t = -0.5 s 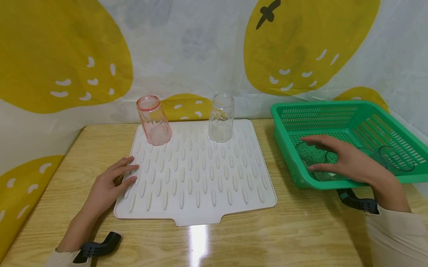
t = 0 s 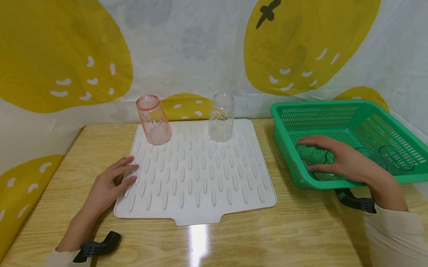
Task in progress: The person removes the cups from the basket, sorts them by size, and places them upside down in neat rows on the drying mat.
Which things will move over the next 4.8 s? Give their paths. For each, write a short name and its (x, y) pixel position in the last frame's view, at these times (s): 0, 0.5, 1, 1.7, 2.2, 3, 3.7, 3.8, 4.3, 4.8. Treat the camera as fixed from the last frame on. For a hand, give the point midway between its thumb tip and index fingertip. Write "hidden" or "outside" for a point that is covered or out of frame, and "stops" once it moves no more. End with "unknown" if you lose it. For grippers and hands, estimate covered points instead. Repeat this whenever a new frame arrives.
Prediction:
small green glass: (307, 159) (308, 157) (314, 149) (313, 136) (278, 151) (233, 174) (215, 190) (214, 190) (210, 188) (201, 189)
left hand: (139, 173) (140, 173) (140, 173) (140, 166) (148, 162) (183, 176) (205, 191) (206, 191) (204, 190) (201, 188)
right hand: (309, 159) (310, 156) (319, 145) (323, 133) (290, 151) (245, 175) (227, 191) (227, 191) (224, 187) (212, 194)

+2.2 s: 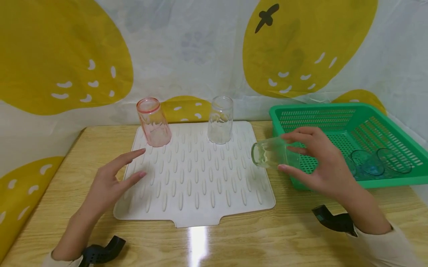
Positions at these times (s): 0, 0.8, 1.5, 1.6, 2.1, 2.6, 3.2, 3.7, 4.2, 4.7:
small green glass: (276, 153) (232, 176) (214, 191) (213, 191) (209, 190) (200, 191) (199, 195) (197, 188) (195, 168) (186, 156)
left hand: (148, 164) (182, 178) (204, 192) (205, 192) (203, 191) (200, 189) (203, 195) (189, 189) (143, 178) (124, 183)
right hand: (288, 153) (244, 177) (226, 193) (226, 192) (223, 189) (211, 196) (207, 206) (207, 197) (204, 178) (196, 164)

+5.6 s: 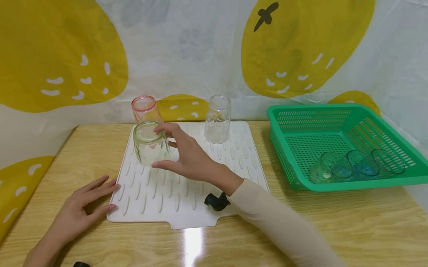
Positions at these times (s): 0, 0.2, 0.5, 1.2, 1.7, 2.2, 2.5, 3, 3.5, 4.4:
small green glass: (151, 143) (145, 146) (139, 148) (135, 159) stops
right hand: (158, 149) (151, 151) (144, 152) (140, 161) (140, 163) (140, 162) (140, 161) (140, 161) (146, 153) (179, 150)

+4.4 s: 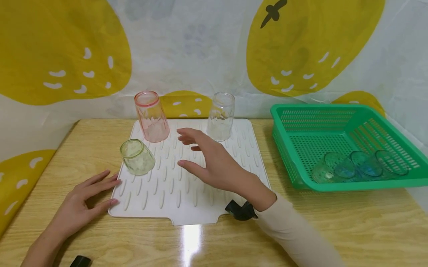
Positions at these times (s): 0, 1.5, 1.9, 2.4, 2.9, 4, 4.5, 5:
small green glass: (329, 168) (329, 168) (329, 168) (329, 168) (329, 168) (331, 163) (335, 151) (324, 145)
right hand: (182, 147) (307, 151) (323, 154) (333, 162) (331, 169) (338, 164) (344, 153) (336, 147)

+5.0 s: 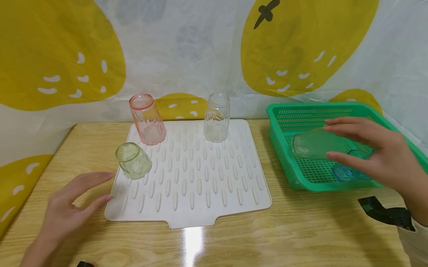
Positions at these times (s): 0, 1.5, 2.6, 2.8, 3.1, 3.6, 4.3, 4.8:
small green glass: (319, 144) (235, 173) (224, 186) (220, 183) (215, 183) (216, 187) (218, 183) (215, 168)
left hand: (113, 189) (212, 180) (217, 188) (215, 184) (213, 183) (218, 188) (196, 185) (149, 197)
right hand: (331, 145) (253, 177) (240, 184) (238, 183) (229, 187) (219, 200) (222, 193) (225, 176)

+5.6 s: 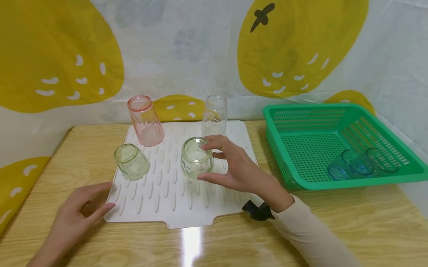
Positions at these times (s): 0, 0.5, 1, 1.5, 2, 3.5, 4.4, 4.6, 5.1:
small green glass: (197, 158) (185, 154) (171, 159) (169, 158) (168, 158) (165, 160) stops
right hand: (206, 165) (192, 159) (178, 161) (175, 158) (174, 158) (176, 158) (200, 157) (211, 158) (245, 158)

